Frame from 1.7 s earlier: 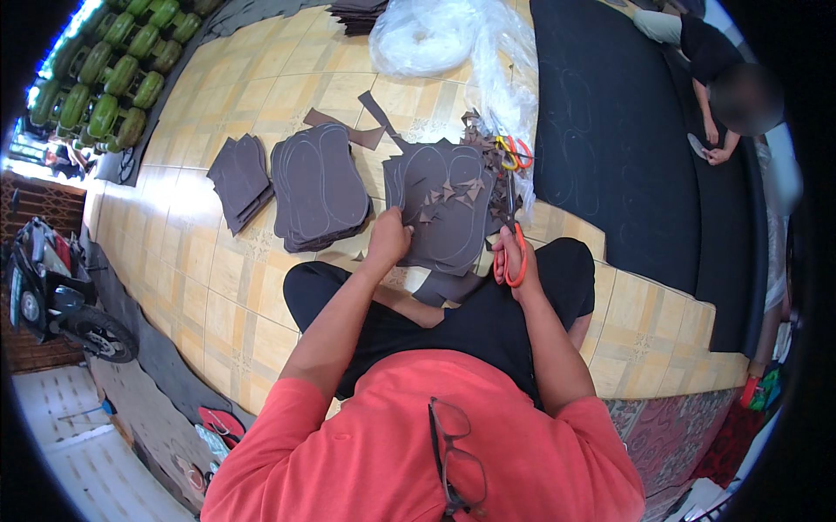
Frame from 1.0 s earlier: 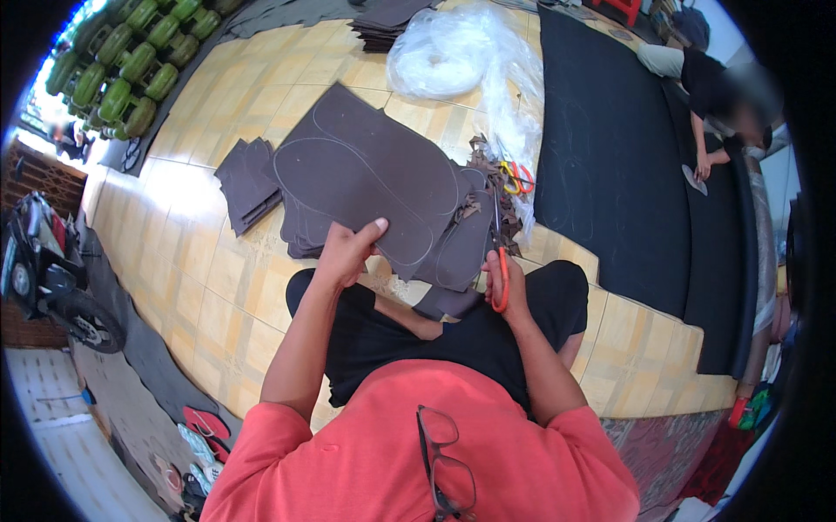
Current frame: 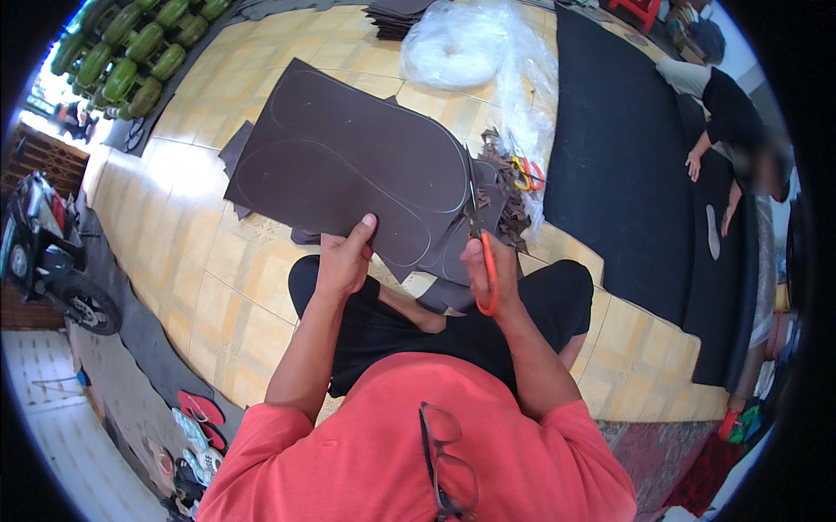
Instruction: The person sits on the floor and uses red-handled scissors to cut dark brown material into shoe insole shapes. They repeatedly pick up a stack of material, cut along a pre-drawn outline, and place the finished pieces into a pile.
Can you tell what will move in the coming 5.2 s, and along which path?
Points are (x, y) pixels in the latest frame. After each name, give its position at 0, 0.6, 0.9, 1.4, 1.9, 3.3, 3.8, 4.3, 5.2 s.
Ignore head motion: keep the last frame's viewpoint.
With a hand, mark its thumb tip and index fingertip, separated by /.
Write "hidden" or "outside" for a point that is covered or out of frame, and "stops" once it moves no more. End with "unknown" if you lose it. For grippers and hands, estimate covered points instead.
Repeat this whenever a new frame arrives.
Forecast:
red-handled scissors: (479, 239) (481, 245) (488, 237) (493, 238) (502, 249) (480, 241) (476, 252) (481, 247) (485, 239)
brown sheet with insole outlines: (350, 164) (360, 181) (395, 232) (403, 253) (392, 269) (352, 189) (342, 173) (370, 210) (395, 253)
left hand: (372, 217)/(361, 195) (365, 224)/(360, 200) (364, 263)/(369, 235) (360, 280)/(374, 250) (344, 284)/(361, 258) (372, 234)/(363, 211) (347, 217)/(339, 195) (357, 242)/(353, 220) (370, 277)/(373, 248)
right hand: (473, 240)/(470, 254) (473, 248)/(471, 262) (479, 236)/(475, 237) (480, 242)/(492, 248) (492, 259)/(507, 266) (463, 245)/(473, 243) (466, 257)/(472, 270) (472, 250)/(469, 257) (472, 239)/(477, 251)

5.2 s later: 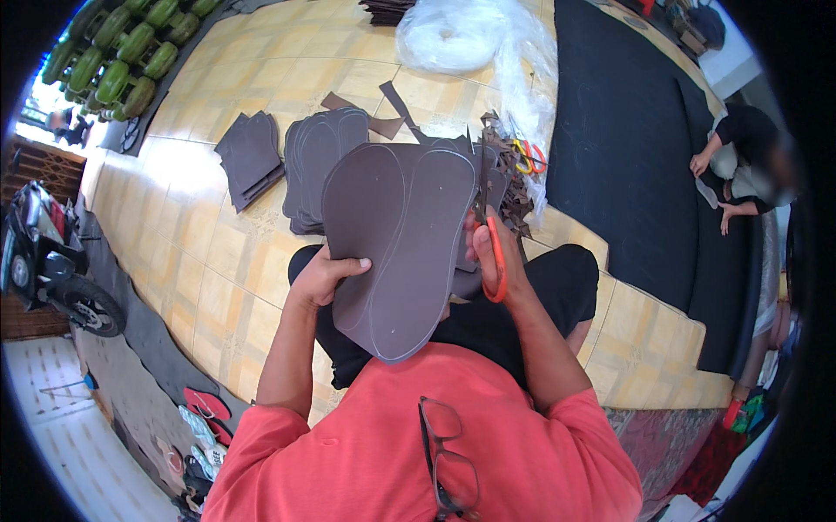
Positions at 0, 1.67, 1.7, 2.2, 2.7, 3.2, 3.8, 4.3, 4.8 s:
red-handled scissors: (487, 224) (524, 230) (525, 230) (526, 226) (502, 230) (487, 226) (485, 223) (488, 222) (498, 225)
brown sheet with insole outlines: (396, 241) (338, 163) stops
brown sheet with insole outlines: hidden (471, 207) (471, 206) (477, 174) (392, 160) (361, 165) (355, 167) (400, 222) (405, 241)
left hand: (370, 267)/(373, 237) (432, 259)/(411, 233) (431, 259)/(411, 233) (418, 191)/(416, 179) (404, 192)/(399, 178) (398, 206)/(397, 202) (382, 215)/(377, 192) (375, 244)/(370, 223) (373, 259)/(372, 235)
right hand: (474, 225)/(479, 237) (518, 227)/(508, 250) (518, 226)/(509, 249) (519, 222)/(510, 245) (492, 229)/(488, 246) (473, 228)/(480, 234) (479, 225)/(475, 231) (475, 225)/(479, 232) (482, 230)/(496, 237)

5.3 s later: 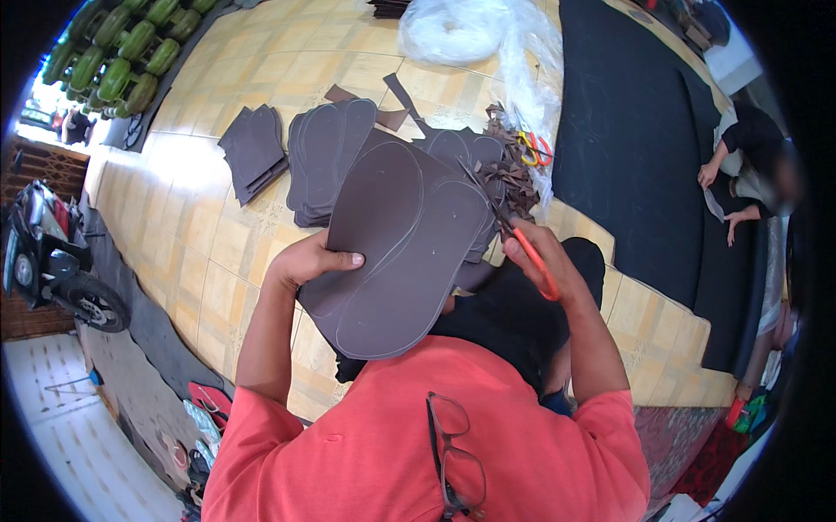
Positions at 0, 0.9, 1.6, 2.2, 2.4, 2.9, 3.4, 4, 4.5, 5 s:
red-handled scissors: (509, 231) (525, 206) (495, 215) (484, 219) (486, 222) (487, 229) (494, 213) (494, 216) (517, 222) (466, 208)
brown sheet with insole outlines: (395, 251) (409, 260) (351, 162) (348, 170) (337, 158) (354, 165) (404, 231) (392, 239) (365, 204) (347, 159)
left hand: (365, 262)/(368, 234) (350, 245)/(384, 244) (379, 210)/(376, 187) (373, 220)/(366, 193) (356, 204)/(346, 179) (352, 207)/(346, 184) (373, 257)/(377, 231) (355, 256)/(363, 229) (336, 219)/(339, 196) (303, 172)/(280, 169)
right hand: (502, 242)/(518, 248) (500, 219)/(493, 211) (480, 222)/(476, 220) (475, 222)/(473, 218) (478, 228)/(481, 239) (478, 236)/(476, 243) (476, 216)/(482, 215) (481, 225)/(484, 223) (520, 217)/(505, 244) (443, 215)/(451, 212)

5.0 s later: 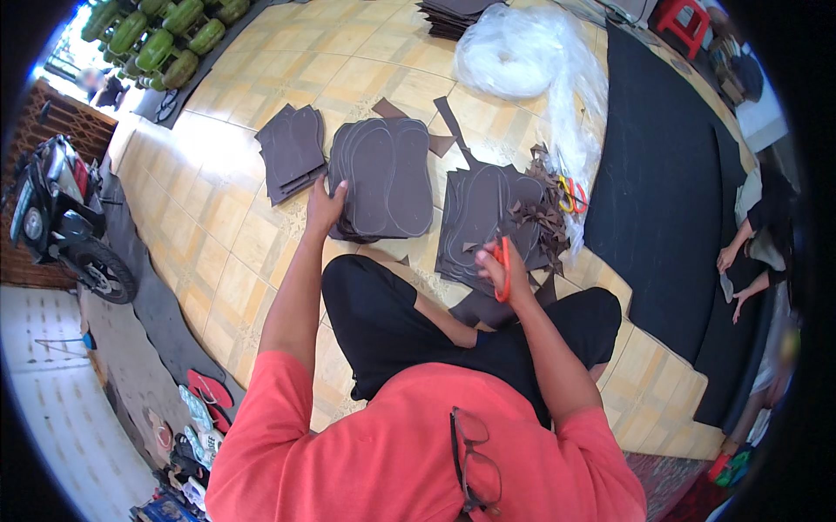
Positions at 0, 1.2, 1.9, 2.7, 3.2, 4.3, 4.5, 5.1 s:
red-handled scissors: (503, 248) (436, 136) (431, 181) (565, 271) (566, 268) (544, 274) (534, 274) (549, 257)
brown sheet with insole outlines: (389, 177) (373, 166) (374, 174) (383, 177) stops
brown sheet with insole outlines: (494, 219) (494, 219) (494, 219) (494, 219) (498, 223) (468, 198) (450, 188) (427, 180)
stack of rounded brown sheets: (379, 184) (364, 157) (375, 173) (386, 191) stops
left hand: (344, 184)/(320, 176) (340, 146)/(327, 156) (338, 185)/(352, 193) (475, 279)/(458, 248) (473, 263)/(455, 245) (455, 225)/(457, 202) (453, 218)/(460, 201) (435, 238)/(424, 208)
right hand: (480, 252)/(487, 249) (417, 140)/(431, 139) (417, 185)/(430, 192) (548, 271)/(546, 274) (551, 266)/(548, 270) (537, 274)/(524, 282) (526, 277)/(518, 283) (519, 258)/(522, 262)

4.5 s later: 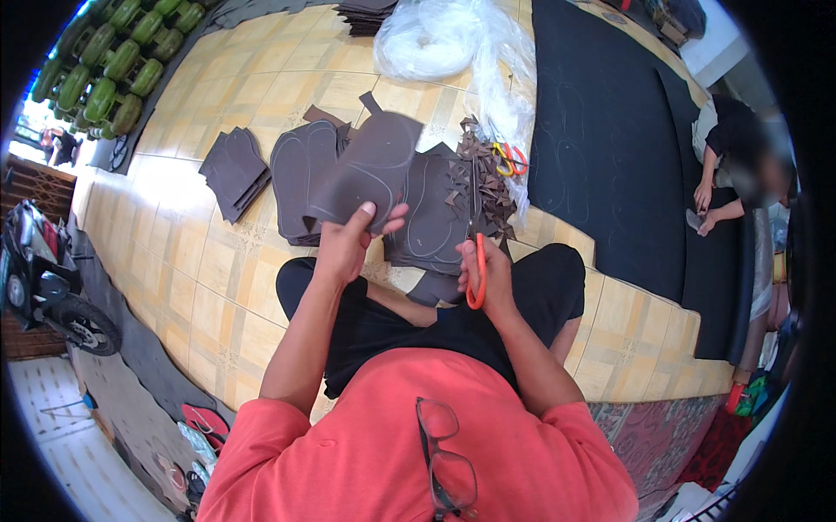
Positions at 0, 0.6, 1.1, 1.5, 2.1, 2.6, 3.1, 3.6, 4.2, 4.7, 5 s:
red-handled scissors: (474, 239) (477, 217) (450, 234) (456, 240) (468, 236) (475, 228) (472, 246) (494, 230) (463, 237) (460, 240) (460, 250)
brown sheet with insole outlines: (366, 172) (340, 169) (315, 165) (314, 164) (341, 183) (388, 242) (361, 250) (377, 273) (333, 168) (334, 173) (325, 164)
left hand: (373, 200)/(380, 183) (358, 222)/(346, 197) (343, 221)/(329, 197) (341, 220)/(327, 194) (347, 235)/(342, 211) (348, 281)/(356, 251) (311, 267)/(321, 241) (337, 264)/(351, 260) (360, 223)/(348, 199) (354, 228)/(344, 204) (335, 217)/(326, 193)
right hand: (465, 243)/(461, 252) (445, 223)/(452, 228) (430, 243)/(444, 240) (440, 247)/(454, 263) (459, 239)/(452, 253) (458, 232)/(466, 234) (464, 257)/(483, 264) (474, 245)/(466, 243) (447, 244)/(443, 242) (442, 244)/(454, 245) (446, 255)/(461, 272)

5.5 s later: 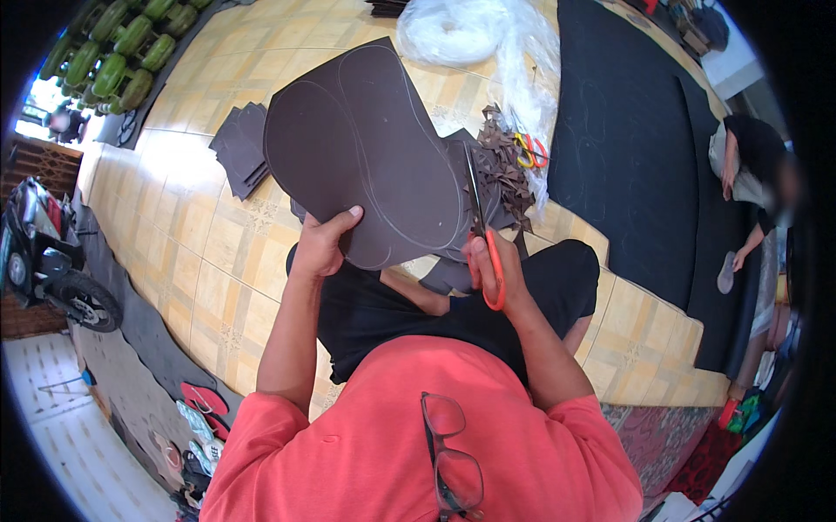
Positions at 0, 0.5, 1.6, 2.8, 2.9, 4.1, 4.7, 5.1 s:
red-handled scissors: (486, 236) (478, 242) (493, 252) (510, 231) (509, 233) (525, 230) (526, 225) (517, 229)
brown sheet with insole outlines: (364, 157) (384, 179) (429, 209) (406, 246) (404, 246) (355, 157) stops
brown sheet with insole outlines: (459, 160) (459, 160) (459, 160) (459, 160) (459, 160) (459, 160) (471, 163) (386, 142)
left hand: (358, 210)/(353, 183) (364, 225)/(356, 196) (412, 260)/(415, 237) (357, 276)/(368, 246) (355, 275)/(366, 245) (438, 241)/(415, 219) (425, 186)/(422, 176) (435, 192)/(431, 172)
right hand: (468, 246)/(477, 255) (462, 249)/(478, 248) (462, 242)/(465, 227) (497, 239)/(509, 242) (500, 241)/(510, 246) (519, 227)/(508, 249) (517, 225)/(507, 246) (502, 230)/(496, 244)

